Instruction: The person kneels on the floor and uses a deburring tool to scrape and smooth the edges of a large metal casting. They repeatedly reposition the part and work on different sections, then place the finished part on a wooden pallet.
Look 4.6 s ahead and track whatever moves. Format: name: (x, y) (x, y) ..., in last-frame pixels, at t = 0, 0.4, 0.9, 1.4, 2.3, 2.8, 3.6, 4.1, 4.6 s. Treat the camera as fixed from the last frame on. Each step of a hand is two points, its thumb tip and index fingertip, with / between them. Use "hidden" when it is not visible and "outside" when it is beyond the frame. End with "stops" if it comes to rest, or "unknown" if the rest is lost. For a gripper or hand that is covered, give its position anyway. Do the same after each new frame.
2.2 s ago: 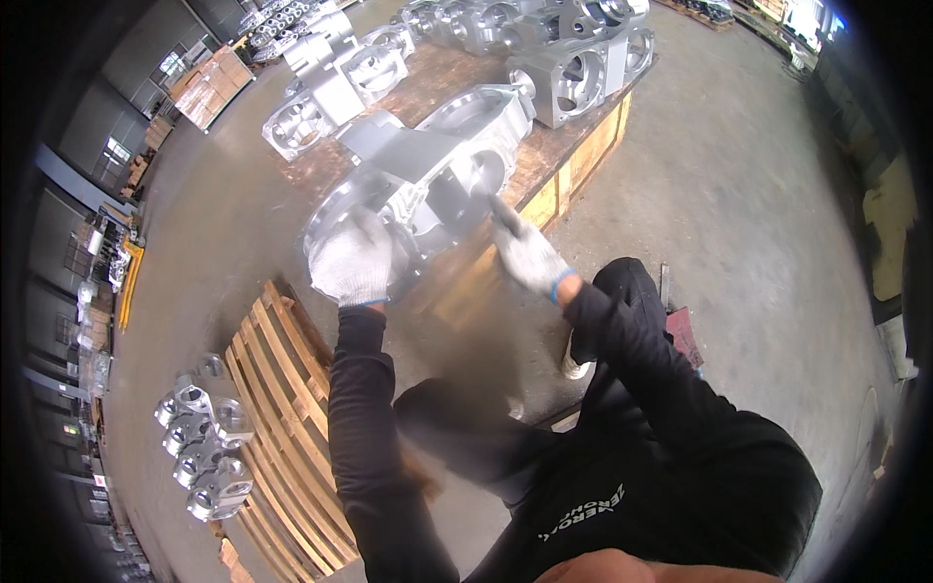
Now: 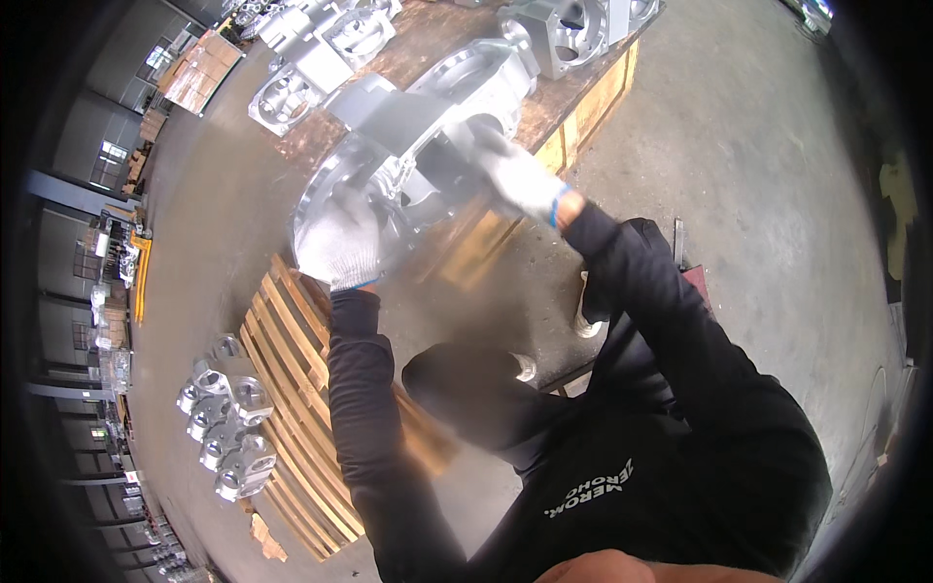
green-handled metal file: (455, 136) (482, 138) (503, 176) hidden hidden (495, 144) (494, 147) (484, 140) (474, 133)
left hand: (341, 185)/(343, 208) (337, 190)/(339, 201) (511, 193)/(504, 169) (538, 166)/(516, 165) (520, 162)/(517, 166) (524, 154)/(514, 152) (549, 164)/(526, 182) (537, 162)/(525, 172) (483, 138)/(512, 150)
right hand: (486, 173)/(479, 141) (494, 188)/(486, 152) (513, 194)/(506, 191) (535, 170)/(541, 188) (521, 189)/(510, 183) (515, 161)/(513, 165) (532, 195)/(515, 175) (529, 170)/(513, 170) (515, 172)/(508, 165)

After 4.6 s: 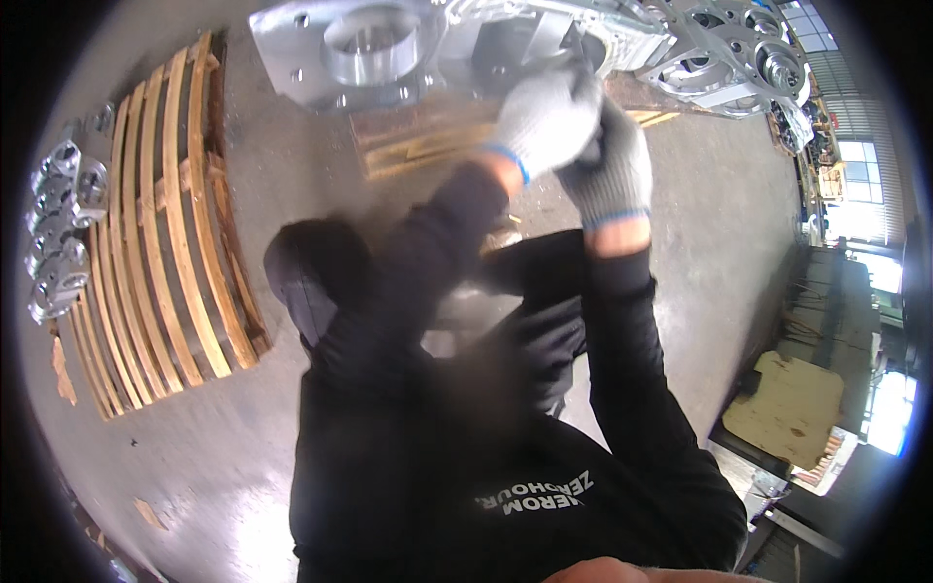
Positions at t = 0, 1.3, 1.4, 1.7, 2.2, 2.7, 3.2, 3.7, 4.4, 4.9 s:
large silver metal casting: (474, 32) (495, 31) (496, 25) (492, 17) (483, 19) (482, 11) (456, 15) (448, 7) (442, 14) (493, 27)
green-handled metal file: (577, 51) (589, 88) (590, 92) (584, 94) (578, 76) (554, 124) (427, 148) (454, 44) (471, 40) (486, 97)
left hand: (600, 66)/(592, 98) (499, 13)/outside (494, 10)/outside (479, 4)/outside (471, 6)/outside (452, 7)/outside outside outside outside outside
right hand: (573, 117)/(566, 105) (575, 93)/(564, 96) (578, 98)/(565, 102) (567, 96)/(555, 119) (571, 112)/(558, 110) (545, 159)/(532, 152) (440, 192)/(428, 162) (471, 83)/(430, 71) (470, 110)/(454, 71) (492, 121)/(479, 85)

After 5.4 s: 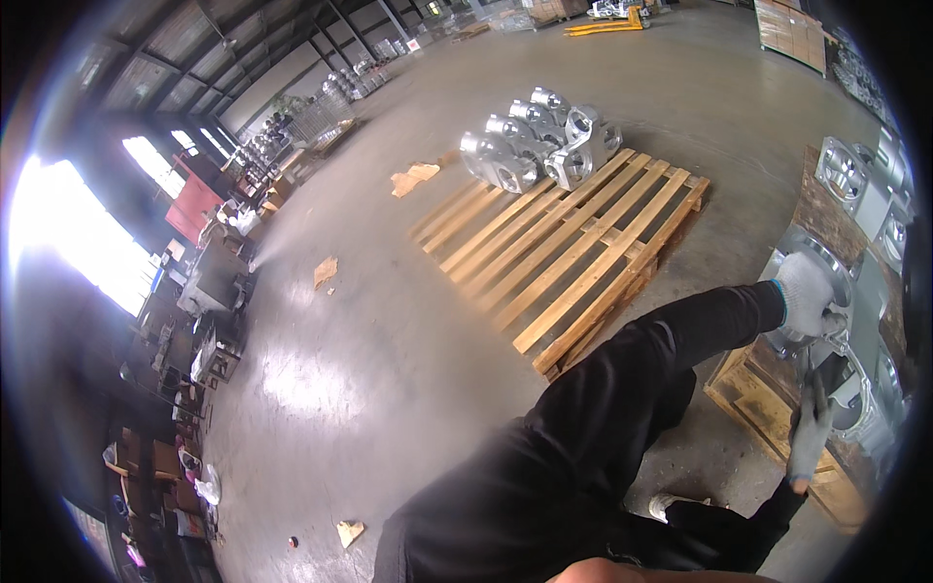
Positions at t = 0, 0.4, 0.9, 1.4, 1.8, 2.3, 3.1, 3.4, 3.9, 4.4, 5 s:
green-handled metal file: (809, 372) (803, 407) (804, 379) (790, 409) (801, 378) (804, 379) (801, 389) (797, 388) (811, 358) (795, 390) (798, 383)
left hand: (829, 323)/(811, 307) (833, 328)/(806, 314) (833, 328)/(810, 312) (828, 324)/(821, 300) (821, 305)/(810, 287) (826, 307)/(821, 287) (830, 314)/(832, 298) (831, 319)/(825, 301) (830, 318)/(821, 301) (830, 318)/(832, 299) (829, 318)/(828, 297)
right hand: (802, 407)/(809, 385) (799, 420)/(809, 401) (793, 408)/(808, 382) (776, 432)/(789, 411) (779, 424)/(796, 401) (795, 411)/(809, 386) (804, 396)/(801, 378) (800, 392)/(792, 379) (807, 393)/(802, 367) (794, 412)/(793, 388) (799, 401)/(788, 392)

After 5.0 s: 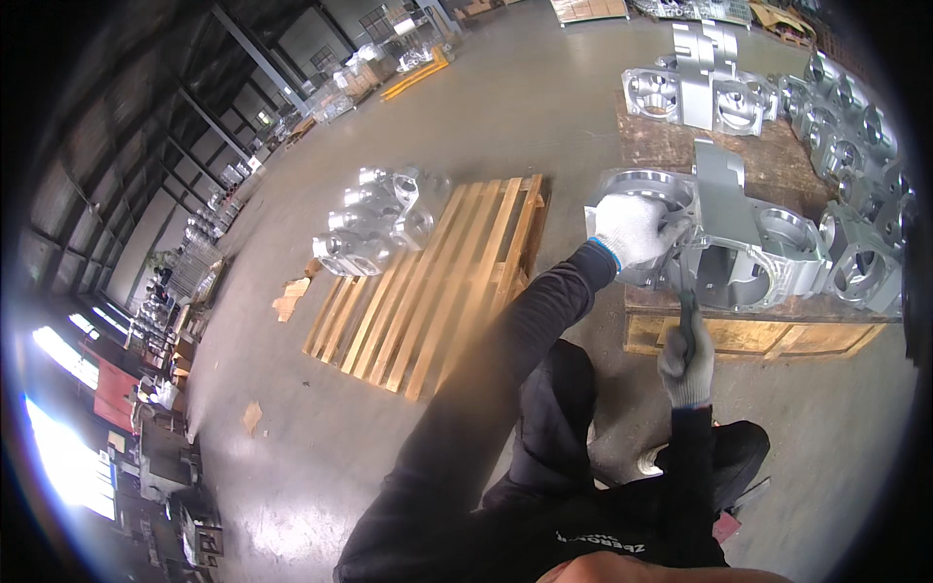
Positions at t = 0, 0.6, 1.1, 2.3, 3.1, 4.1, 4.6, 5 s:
green-handled metal file: (687, 296) (677, 263) (692, 297) (699, 276) (697, 287) (680, 303) (677, 282) (673, 292)
left hand: (680, 225)/(672, 208) (678, 226)/(665, 217) (686, 223)/(670, 208) (682, 227)/(668, 205) (697, 285)/(705, 311) (662, 307)/(667, 309) (675, 303)/(678, 331) (673, 302)/(676, 322)
right hand: (697, 309)/(682, 309) (687, 296)/(679, 282) (687, 307)/(693, 286) (714, 307)/(709, 292) (707, 308)/(700, 293) (683, 318)/(692, 296) (675, 325)/(681, 308) (679, 326)/(677, 313)

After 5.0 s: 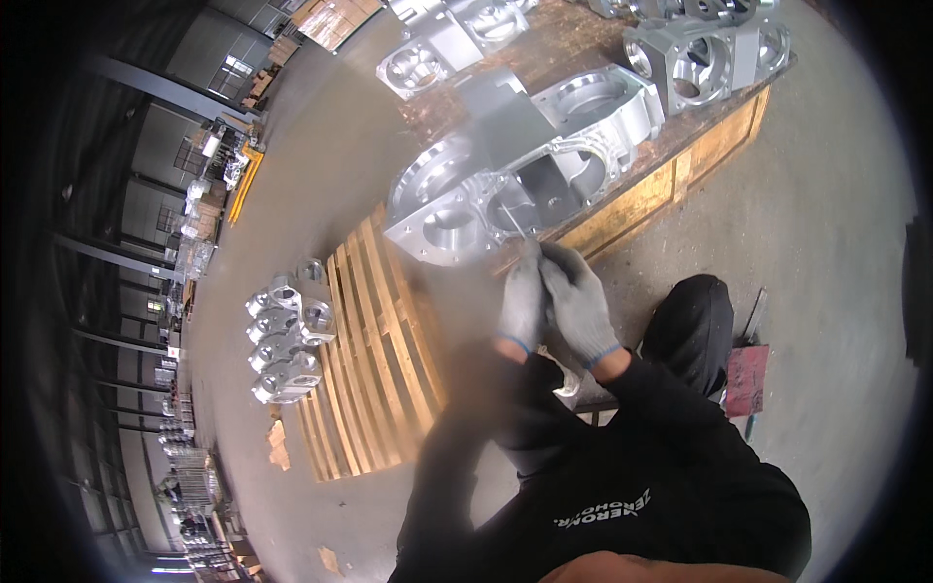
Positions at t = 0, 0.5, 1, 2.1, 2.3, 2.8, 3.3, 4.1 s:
large silver metal casting: (522, 160) (522, 160) (522, 160) (522, 160) (522, 160) (528, 158) (503, 167) (497, 162)
green-handled metal file: (522, 233) (515, 221) (526, 241) (524, 227) (529, 239) (523, 231) (549, 237) (506, 215)
left hand: (529, 241)/(549, 253) (536, 252)/(542, 248) (530, 242)/(543, 246) (547, 253)/(560, 263) (532, 243)/(559, 259) (454, 192)/(439, 184) (420, 171)/(416, 201) (410, 176)/(403, 203)
right hand: (546, 260)/(539, 248) (536, 254)/(531, 243) (545, 256)/(542, 243) (541, 277)/(535, 250) (542, 268)/(538, 244) (535, 258)/(533, 238) (556, 251)/(548, 245) (521, 239)/(503, 234)

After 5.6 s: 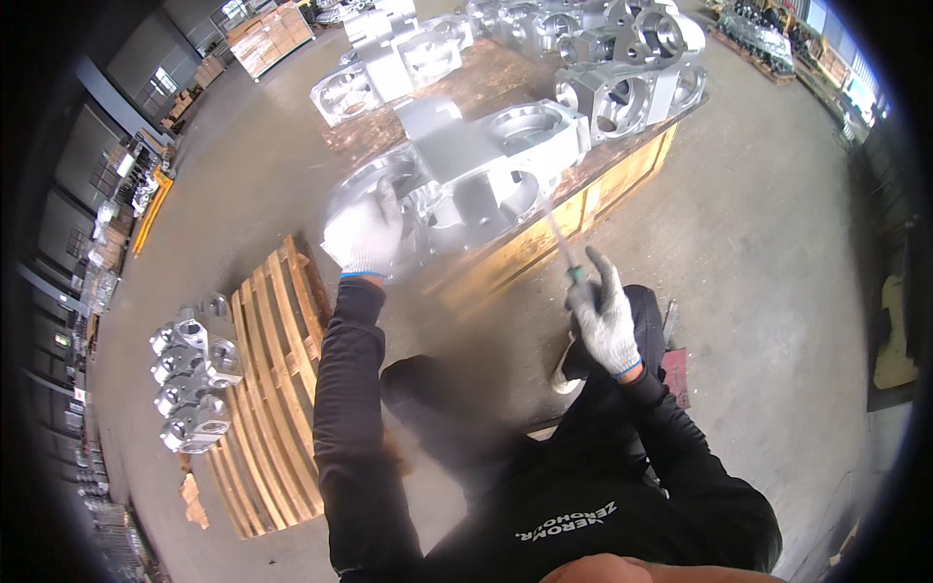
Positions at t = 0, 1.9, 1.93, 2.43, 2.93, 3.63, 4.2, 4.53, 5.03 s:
large silver metal casting: (459, 178) (457, 183) (455, 187) (416, 182) (398, 186) (451, 182) (459, 196) (457, 198) (454, 190)
green-handled metal file: (566, 255) (662, 349) (657, 363) (613, 397) (605, 398) hidden hidden hidden hidden
small teal-handled deburring tool: (683, 420) (683, 420) (683, 420) (683, 420) (661, 426) (567, 243) (442, 276) (409, 298) (405, 269)
left hand: (387, 183)/(374, 212) (359, 194)/(353, 204) (354, 195)/(350, 207) (298, 200)/(290, 202) (281, 212)/(270, 207) (338, 208)/(332, 198) (358, 228)/(341, 201) stops
right hand: (577, 293)/(584, 261) (650, 355)/(654, 358) (646, 375)/(646, 382) (624, 413)/(646, 406) (651, 432)/(654, 439) (560, 258)/(559, 241) (445, 280)/(459, 272) (414, 295)/(431, 291) (406, 257)/(413, 268)

